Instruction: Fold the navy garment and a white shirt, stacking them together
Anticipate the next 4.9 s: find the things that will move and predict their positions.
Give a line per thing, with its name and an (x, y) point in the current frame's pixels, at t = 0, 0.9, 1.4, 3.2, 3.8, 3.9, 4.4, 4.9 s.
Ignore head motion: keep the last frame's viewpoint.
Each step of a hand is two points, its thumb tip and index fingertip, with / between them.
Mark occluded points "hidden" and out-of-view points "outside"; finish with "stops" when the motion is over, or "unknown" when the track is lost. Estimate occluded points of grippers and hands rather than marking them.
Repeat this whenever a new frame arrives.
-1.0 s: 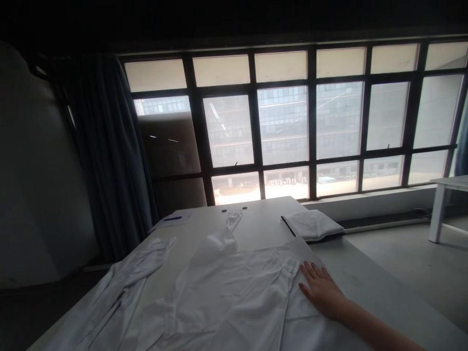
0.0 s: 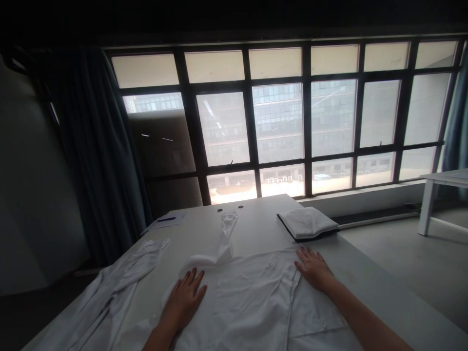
white shirt: (249, 298) (254, 302) (245, 297) (243, 311) (251, 306) (253, 309) (246, 313) (247, 313)
left hand: (205, 285)/(203, 271) (233, 298)/(231, 276) (290, 294)/(286, 271) (188, 328)/(192, 309) (230, 295)/(235, 283) (220, 285)/(225, 281) (202, 276)/(202, 266) (204, 278)/(203, 271)
right hand: (298, 262)/(298, 251) (279, 274)/(276, 261) (288, 267)/(284, 256) (279, 294)/(276, 272) (272, 282)/(273, 263) (280, 272)/(283, 257) (276, 273)/(271, 261) (274, 276)/(271, 270)

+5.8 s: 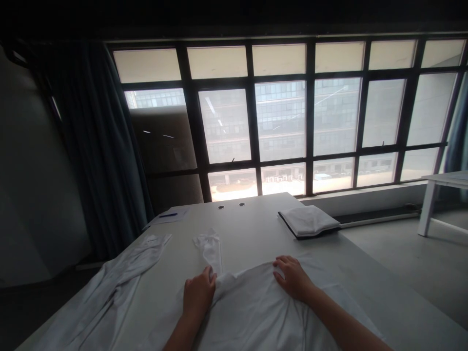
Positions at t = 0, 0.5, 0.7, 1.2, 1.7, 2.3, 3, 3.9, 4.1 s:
white shirt: (252, 308) (252, 309) (247, 311) (242, 309) (236, 306) (247, 311) (246, 311) (243, 309) (243, 310)
left hand: (213, 274)/(211, 269) (211, 273)/(211, 274) (191, 277)/(194, 271) (169, 280)/(169, 278) (161, 247)/(158, 256) (180, 287)/(178, 277) (183, 287)/(179, 283) (176, 286)/(173, 288) (172, 285)/(173, 288)
right hand: (276, 272)/(273, 266) (276, 272)/(273, 266) (276, 272)/(273, 266) (276, 272)/(273, 266) (277, 272)/(273, 266) (276, 274)/(271, 267) (245, 278)/(241, 276) (232, 269)/(227, 268) (232, 268)/(228, 267)

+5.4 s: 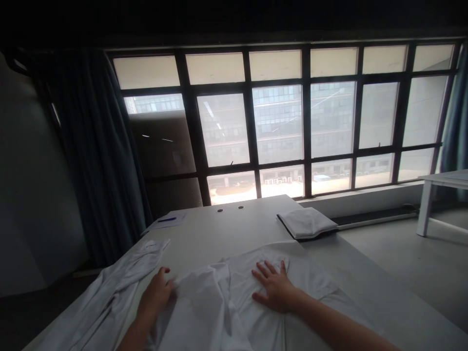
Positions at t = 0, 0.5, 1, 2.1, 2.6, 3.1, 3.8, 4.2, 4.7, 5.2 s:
white shirt: (245, 300) (244, 297) (247, 295) (255, 294) (264, 298) stops
right hand: (253, 296)/(252, 271) (246, 267)/(248, 253) (248, 350)/(256, 344) (322, 308)/(315, 294) (329, 302)/(325, 292) (325, 294)/(323, 293) (326, 297)/(322, 299) (326, 298)/(321, 298) (307, 339)/(293, 306) (295, 344)/(278, 302)

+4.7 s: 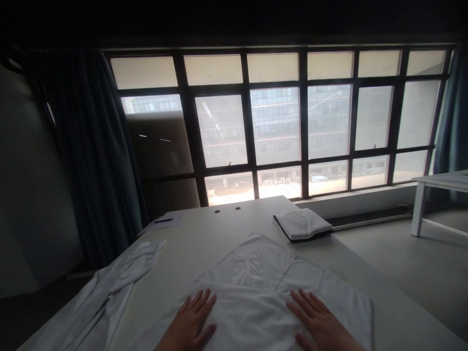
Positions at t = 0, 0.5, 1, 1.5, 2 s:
left hand: (210, 324)/(216, 298) (222, 324)/(221, 295) (224, 326)/(225, 295) unknown
right hand: (299, 339)/(286, 307) (287, 345)/(271, 303) (268, 340)/(258, 295) unknown

